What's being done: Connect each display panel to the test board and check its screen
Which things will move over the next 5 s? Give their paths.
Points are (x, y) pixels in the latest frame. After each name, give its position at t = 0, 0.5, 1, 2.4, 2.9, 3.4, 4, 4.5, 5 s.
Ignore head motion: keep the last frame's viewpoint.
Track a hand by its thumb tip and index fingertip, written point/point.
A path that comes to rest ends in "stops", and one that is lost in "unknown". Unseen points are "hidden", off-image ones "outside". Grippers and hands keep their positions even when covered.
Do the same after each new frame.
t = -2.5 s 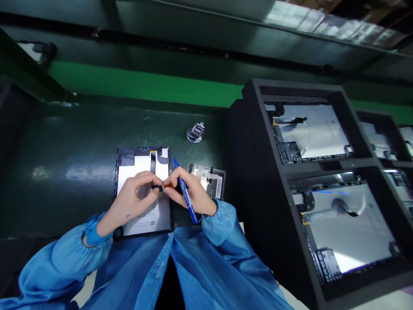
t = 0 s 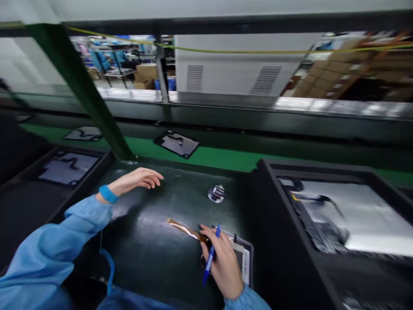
display panel with black ribbon cable: (68, 167) (66, 165) (57, 163) hidden hidden (145, 223) (167, 222) (165, 227) (166, 222)
display panel with black ribbon cable: hidden hidden hidden hidden hidden (179, 210) (178, 193) stops
blue marker pen: (211, 256) (209, 253) (211, 256) (225, 283) (209, 246) (228, 249) (223, 252) (216, 251) (208, 257)
orange flex test cable: (187, 230) (184, 229) (183, 230) (184, 229) (183, 227) (206, 237) (206, 236) (198, 234) (187, 245)
left hand: (155, 171)/(158, 174) (52, 166)/(56, 170) (50, 159)/(54, 162) unknown
right hand: (207, 241)/(200, 233) (200, 243)/(198, 231) (202, 243)/(199, 231) (199, 256)/(190, 246) (201, 244)/(194, 232) (209, 237)/(208, 239) (203, 238)/(200, 238) (196, 236)/(194, 237) (184, 241)/(185, 250)

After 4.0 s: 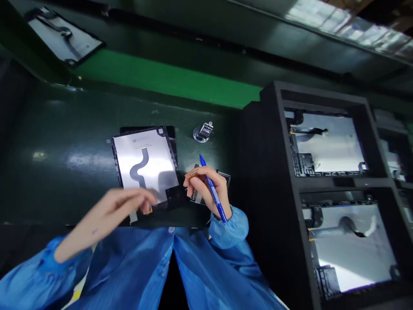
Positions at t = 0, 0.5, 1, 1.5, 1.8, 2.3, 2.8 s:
blue marker pen: (212, 188) (205, 188) (196, 194) (197, 196) (196, 197) (205, 193) (190, 203)
orange flex test cable: (192, 175) (185, 173) (172, 185) (173, 187) (173, 189) (181, 174) (178, 161)
left hand: (149, 196)/(156, 206) (138, 140)/(142, 179) (159, 181)/(157, 187) (163, 184)/(162, 189) (162, 186)/(163, 189) (147, 197)/(135, 168) (140, 205)/(116, 168)
right hand: (190, 178)/(187, 178) (183, 177)/(180, 178) (168, 184)/(170, 190) (169, 187)/(171, 194) (170, 189)/(173, 196) (186, 185)/(182, 172) (157, 185)/(171, 196)

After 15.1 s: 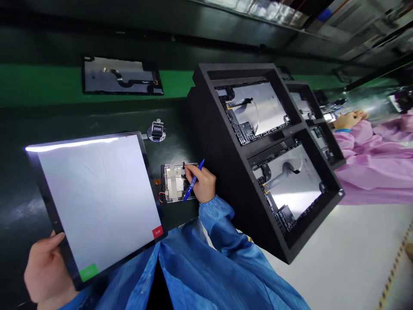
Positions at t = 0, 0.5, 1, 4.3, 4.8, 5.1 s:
display panel with black ribbon cable: hidden (54, 199) (103, 257) (152, 57) (133, 60) (133, 60)
display panel with black ribbon cable: hidden hidden (93, 152) (93, 152) (115, 185) (111, 208)
blue marker pen: (194, 180) (167, 204) (172, 166) (186, 188) (194, 185) (200, 182)
orange flex test cable: (157, 182) hidden hidden (164, 180) (172, 183) (172, 173)
right hand: (189, 168)/(183, 166) (134, 205)/(139, 198) (150, 167)/(156, 135) (170, 180)/(167, 175) (171, 184)/(171, 175) (176, 189)/(178, 170)

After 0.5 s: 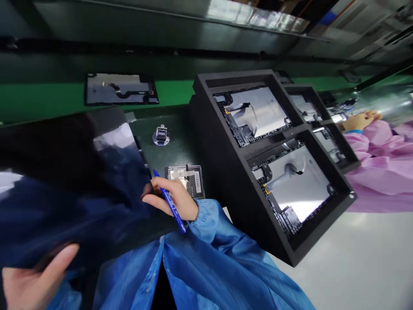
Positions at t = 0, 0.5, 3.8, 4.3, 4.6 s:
display panel with black ribbon cable: (74, 189) (110, 246) (157, 71) (140, 75) (140, 75)
display panel with black ribbon cable: hidden (105, 153) (105, 153) (122, 184) (119, 205)
blue marker pen: (170, 202) (173, 166) (189, 189) (196, 186) (200, 182)
orange flex test cable: hidden hidden (168, 181) (175, 184) (175, 174)
right hand: (139, 202)/(144, 197) (154, 167)/(159, 137) (173, 181)/(170, 176) (173, 185)/(174, 175) (178, 188)/(180, 171)

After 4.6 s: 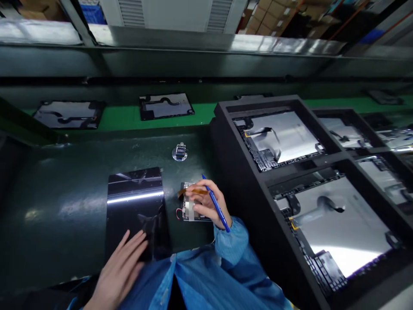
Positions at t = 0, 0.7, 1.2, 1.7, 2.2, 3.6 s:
display panel with black ribbon cable: (137, 214) (136, 205) (136, 200) (145, 197) (144, 194) (143, 198)
blue marker pen: (216, 203) (214, 197) (211, 196) (202, 204) (188, 215) (206, 238)
orange flex test cable: (190, 191) (184, 191) (182, 191) (176, 194) (159, 208) (154, 192)
right hand: (192, 206)/(195, 189) (194, 182)/(192, 186) (192, 182)/(188, 183) (179, 194)/(178, 194) (161, 206)/(162, 209) (188, 218)/(182, 202)

